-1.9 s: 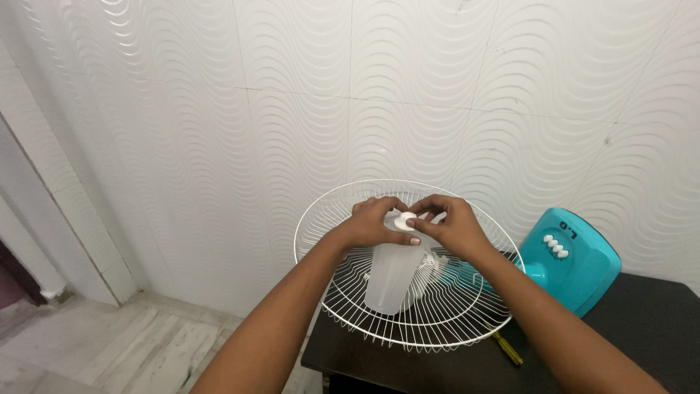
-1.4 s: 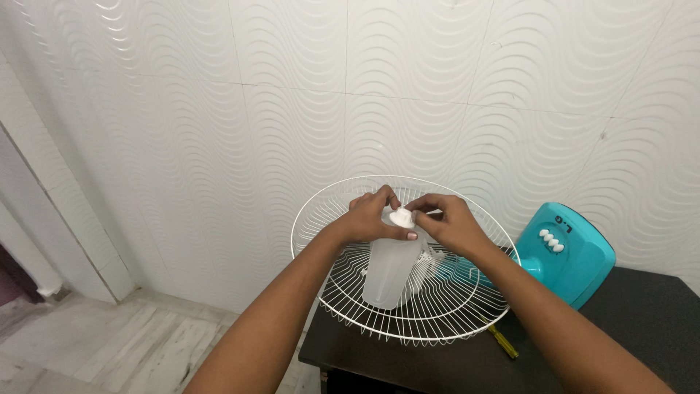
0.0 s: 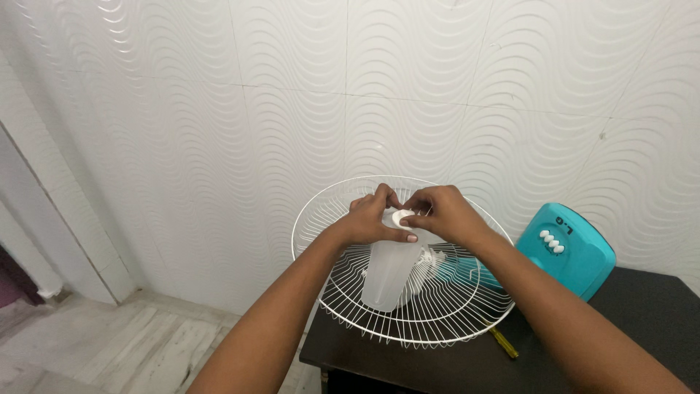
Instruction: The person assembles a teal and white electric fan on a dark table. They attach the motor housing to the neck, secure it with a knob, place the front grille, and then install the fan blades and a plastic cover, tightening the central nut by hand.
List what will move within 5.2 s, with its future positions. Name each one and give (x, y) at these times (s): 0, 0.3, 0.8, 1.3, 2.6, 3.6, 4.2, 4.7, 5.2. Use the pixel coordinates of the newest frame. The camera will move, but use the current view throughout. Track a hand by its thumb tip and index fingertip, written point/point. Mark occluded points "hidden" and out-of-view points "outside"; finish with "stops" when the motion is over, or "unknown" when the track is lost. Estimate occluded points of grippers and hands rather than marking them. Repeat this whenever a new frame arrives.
right hand: (409, 223)/(410, 212) (407, 219)/(406, 209) (393, 214)/(417, 215) (414, 231)/(411, 212) (409, 199)/(426, 222) (403, 220)/(401, 209) (393, 220)/(414, 215) (407, 203)/(415, 211) (402, 219)/(409, 206)

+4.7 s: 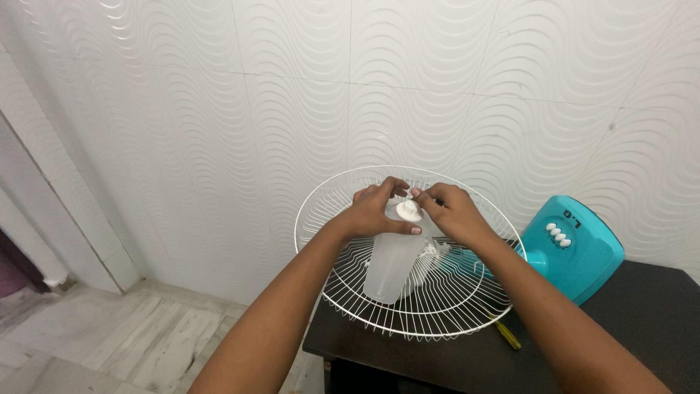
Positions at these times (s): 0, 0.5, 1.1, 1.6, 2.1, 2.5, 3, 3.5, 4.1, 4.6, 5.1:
left hand: (416, 236)/(404, 188) (416, 237)/(404, 186) (417, 238)/(404, 189) (417, 238)/(405, 190) (417, 238)/(405, 190) (418, 239)/(405, 189) (417, 236)/(405, 194) (414, 236)/(396, 205) (412, 235)/(399, 203) (413, 236)/(395, 208) (413, 238)/(393, 193)
right hand: (411, 195)/(420, 204) (406, 212)/(414, 198) (415, 213)/(401, 205) (409, 194)/(420, 200) (415, 210)/(405, 198) (412, 211)/(406, 198) (411, 218)/(418, 194) (417, 215)/(422, 200) (422, 204)/(422, 200) (414, 202)/(423, 201) (406, 216)/(405, 202)

